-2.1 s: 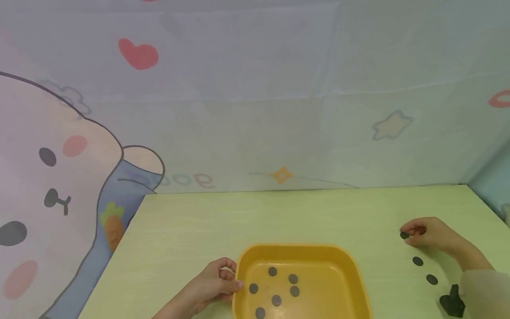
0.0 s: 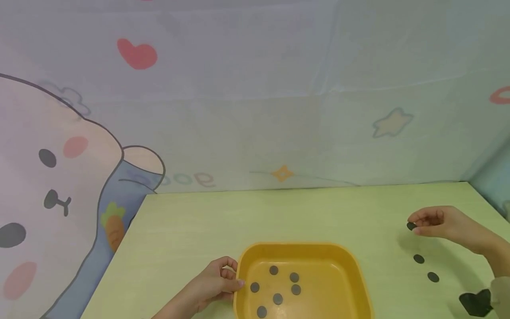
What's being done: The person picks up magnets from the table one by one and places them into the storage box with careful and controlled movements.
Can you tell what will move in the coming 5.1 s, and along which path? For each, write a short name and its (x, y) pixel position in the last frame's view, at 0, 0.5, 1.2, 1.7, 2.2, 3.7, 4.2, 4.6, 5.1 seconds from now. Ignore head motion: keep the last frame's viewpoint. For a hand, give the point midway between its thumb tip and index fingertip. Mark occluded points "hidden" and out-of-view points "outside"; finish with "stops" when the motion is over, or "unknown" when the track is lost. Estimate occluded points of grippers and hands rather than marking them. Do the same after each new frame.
round black magnet: (411, 226) (405, 224) (393, 219) (385, 219) (378, 221) (354, 239) (344, 242) (338, 245) (329, 251)
right hand: (401, 221) (395, 219) (384, 215) (377, 216) (371, 218) (350, 238) (340, 240) (334, 244) (324, 249)

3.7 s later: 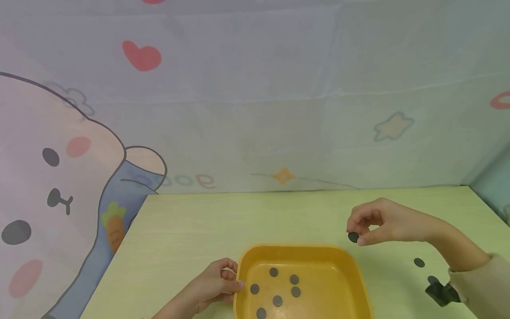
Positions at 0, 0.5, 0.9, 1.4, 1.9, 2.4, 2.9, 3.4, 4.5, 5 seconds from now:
round black magnet: (354, 237) (344, 239) (338, 242) (329, 249) (324, 258) (316, 267) (311, 277) (302, 308) stops
right hand: (349, 235) (340, 236) (334, 241) (324, 245) (320, 252) (313, 262) (308, 270) (308, 272) (390, 231) (411, 231)

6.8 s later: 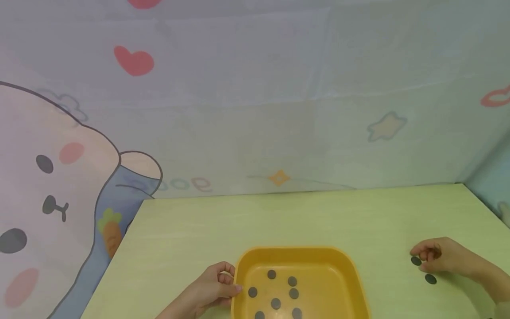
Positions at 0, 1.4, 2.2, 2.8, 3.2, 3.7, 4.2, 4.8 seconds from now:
round black magnet: (416, 261) (417, 256) (417, 247) (410, 238) (403, 234) (392, 229) (376, 224) (363, 224)
right hand: (404, 254) (404, 250) (405, 240) (398, 234) (394, 230) (385, 227) (369, 221) (358, 222)

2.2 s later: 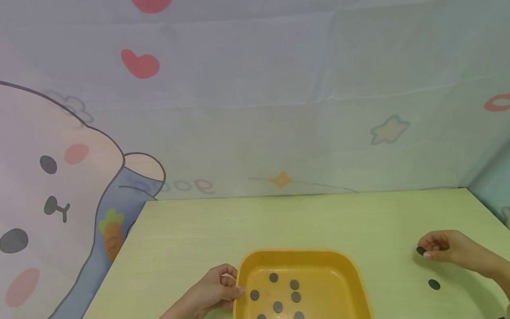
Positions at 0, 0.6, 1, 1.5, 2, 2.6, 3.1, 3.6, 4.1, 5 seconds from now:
round black magnet: (421, 251) (413, 242) (407, 238) (395, 233) (379, 228) (366, 228) (358, 228) (347, 226) (340, 226) (326, 227)
right hand: (408, 244) (402, 238) (397, 234) (388, 230) (372, 224) (361, 225) (351, 225) (342, 224) (336, 225) (322, 225)

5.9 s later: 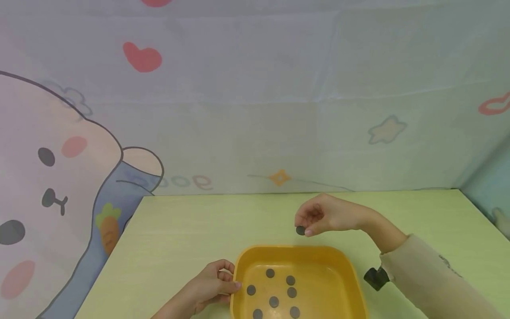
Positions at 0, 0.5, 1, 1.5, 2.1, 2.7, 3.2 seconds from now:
round black magnet: (300, 230) (291, 232) (278, 237) (270, 242) (264, 244) (258, 278) (258, 278)
right hand: (297, 228) (288, 229) (275, 234) (267, 237) (262, 242) (260, 240) (281, 229)

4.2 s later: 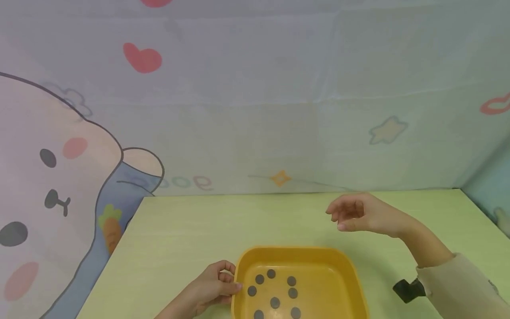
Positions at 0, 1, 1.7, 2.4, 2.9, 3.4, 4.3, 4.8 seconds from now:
right hand: (327, 218) (372, 226) (396, 234) (413, 239) unknown

